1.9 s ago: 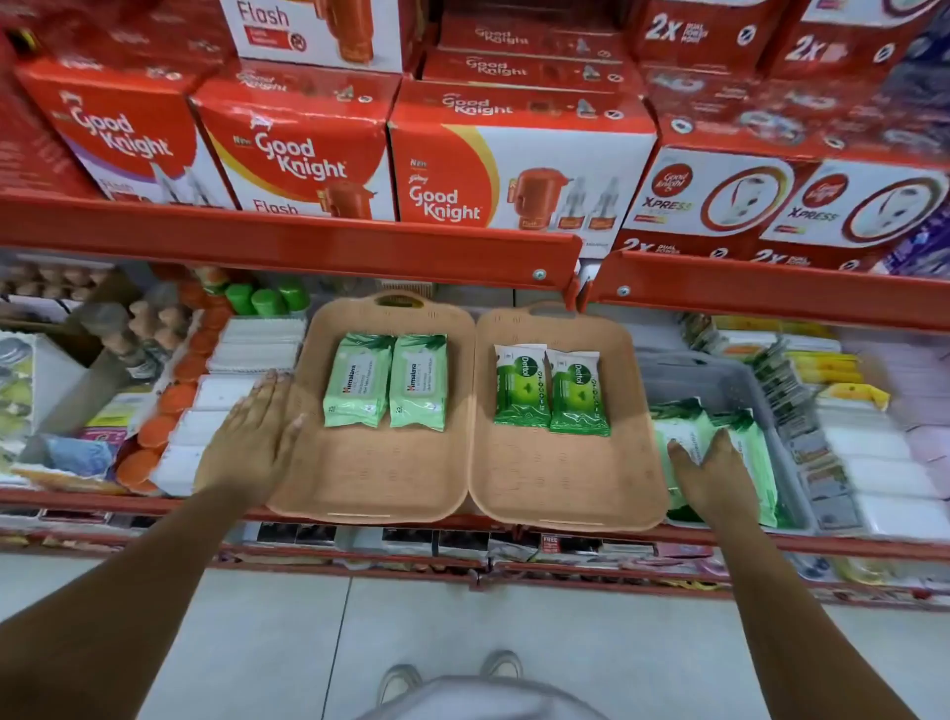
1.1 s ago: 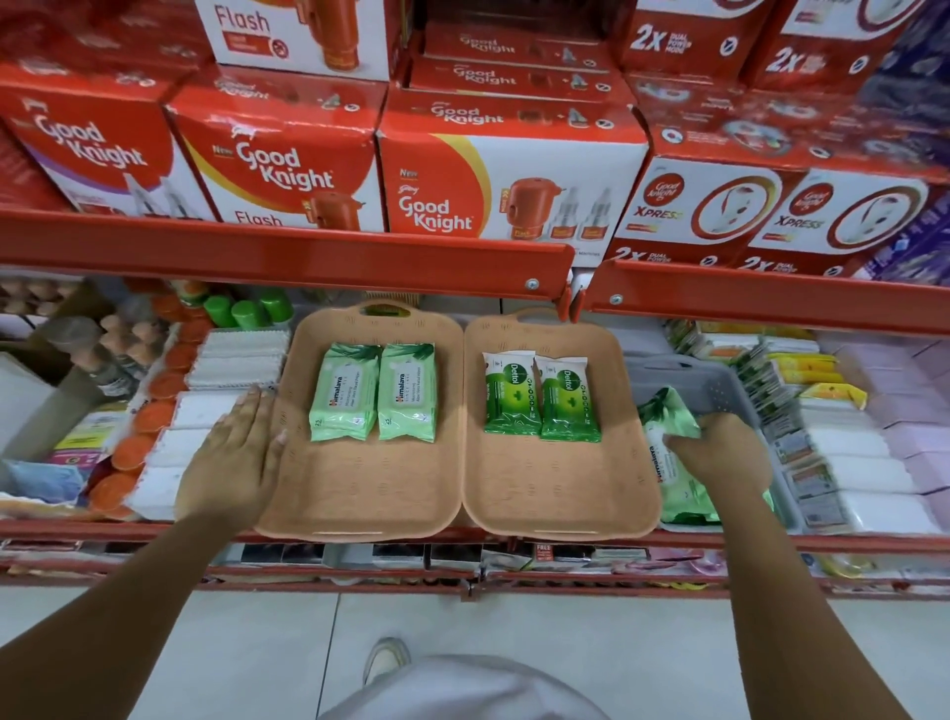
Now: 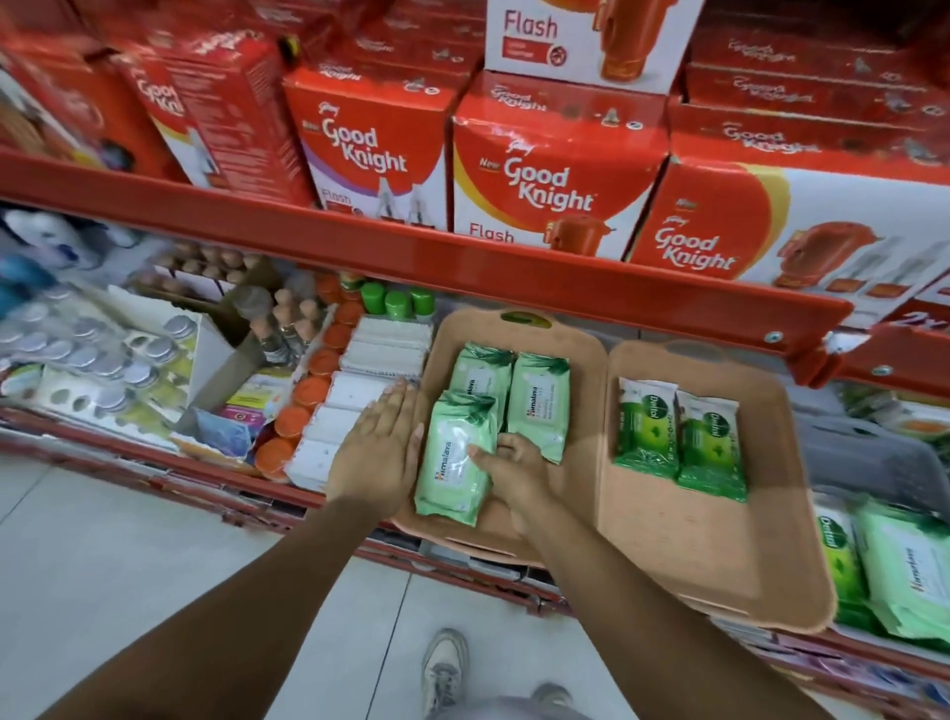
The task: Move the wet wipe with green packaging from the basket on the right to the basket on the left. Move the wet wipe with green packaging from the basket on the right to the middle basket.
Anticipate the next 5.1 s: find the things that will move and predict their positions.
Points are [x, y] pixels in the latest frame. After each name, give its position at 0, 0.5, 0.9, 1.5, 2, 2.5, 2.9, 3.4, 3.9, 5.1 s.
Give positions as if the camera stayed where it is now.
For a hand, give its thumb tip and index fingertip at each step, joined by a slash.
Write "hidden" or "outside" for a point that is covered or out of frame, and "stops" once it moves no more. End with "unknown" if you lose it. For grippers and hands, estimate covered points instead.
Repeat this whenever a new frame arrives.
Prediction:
light green Himalaya wipes pack: [905, 570] [905, 570] outside [903, 534] [584, 449] [528, 457] [525, 463] [532, 470] stops
green and white Dettol wipes pack: hidden hidden hidden hidden [918, 586] [918, 586] [918, 586] [918, 586] [900, 565] [660, 469]
right hand: [470, 452]/[485, 448] [563, 442]/[584, 405] [855, 527]/[894, 513] [892, 540]/[933, 523] [583, 443]/[603, 403] [510, 470]/[540, 421] [521, 457]/[560, 412] [828, 507]/[866, 476] [878, 574]/[900, 548] [663, 482]/[666, 453]

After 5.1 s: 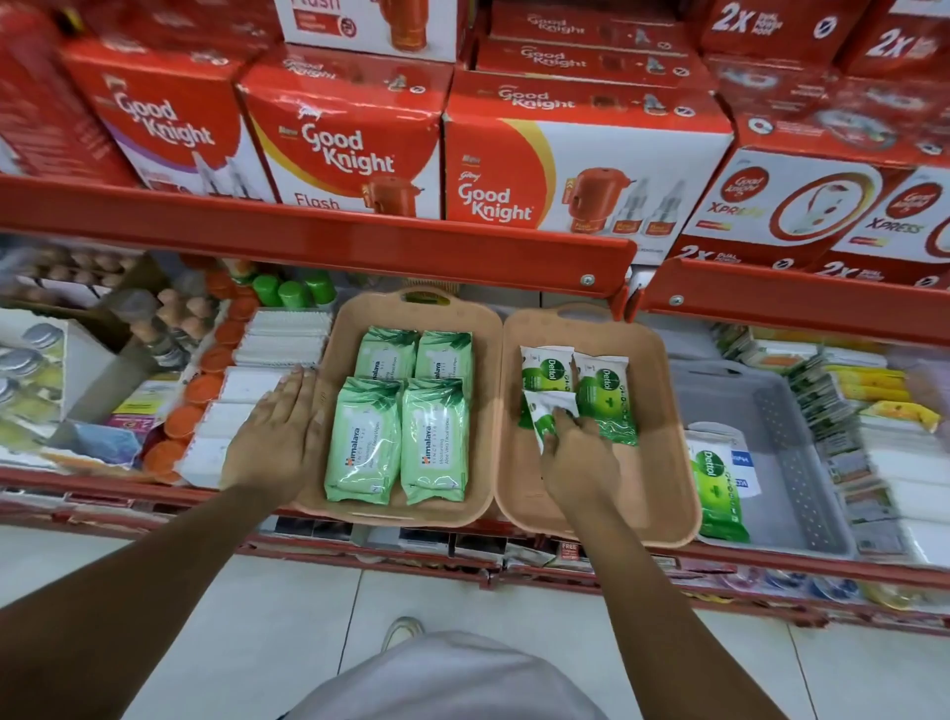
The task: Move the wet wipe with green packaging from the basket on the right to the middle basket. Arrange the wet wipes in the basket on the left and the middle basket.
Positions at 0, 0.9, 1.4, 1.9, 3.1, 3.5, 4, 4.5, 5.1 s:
light green Himalaya wipes pack: [364, 441] [364, 441] [364, 441] [364, 441] [369, 431] [371, 453] [361, 463] [365, 456] [366, 453]
light green Himalaya wipes pack: [435, 439] [435, 439] [435, 439] [435, 439] [429, 431] [432, 457] [431, 465] [434, 461] [435, 458]
green and white Dettol wipes pack: [552, 423] [549, 447] stops
green and white Dettol wipes pack: [715, 487] [712, 481] [725, 480] [630, 433] [603, 456] stops
left hand: [317, 413]/[304, 372] [321, 414]/[305, 374] [324, 415]/[306, 372] [322, 414]/[304, 372] [398, 443]/[367, 389] [388, 454]/[369, 413] [381, 483]/[388, 417] [392, 493]/[392, 423] [390, 488]/[395, 415]
right hand: [554, 434]/[558, 408] [694, 473]/[714, 445] [722, 482]/[730, 458] [626, 437]/[633, 404] [397, 454]/[417, 389] [399, 463]/[421, 405] [396, 478]/[411, 419] [415, 504]/[415, 418] [414, 495]/[414, 411]

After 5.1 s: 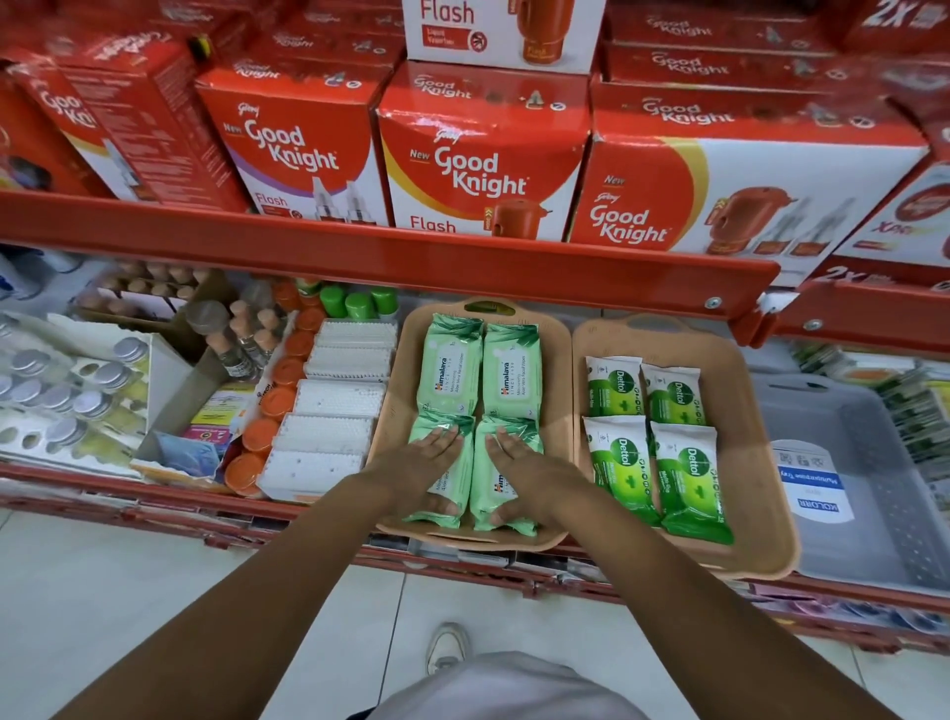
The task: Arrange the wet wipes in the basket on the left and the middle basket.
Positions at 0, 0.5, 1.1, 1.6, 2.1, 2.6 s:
light green Himalaya wipes pack: [438, 469] [439, 472] [466, 475] [435, 468] stops
light green Himalaya wipes pack: [505, 474] [506, 476] [536, 482] [499, 468] stops
green and white Dettol wipes pack: [690, 481] [690, 481] [690, 481] [695, 477] [699, 497] [707, 504]
light green Himalaya wipes pack: [450, 365] [451, 362] [482, 364] [454, 366] stops
light green Himalaya wipes pack: [512, 371] [512, 367] [547, 373] [514, 371] stops
left hand: [464, 506]/[464, 429] [460, 482]/[465, 377] [491, 484]/[493, 384] [655, 487]/[655, 422] [657, 516]/[646, 448] [667, 518]/[652, 451]
right hand: [490, 514]/[485, 426] [497, 489]/[499, 372] [527, 492]/[540, 381] [674, 486]/[676, 423] [677, 525]/[665, 446] [673, 514]/[676, 449]

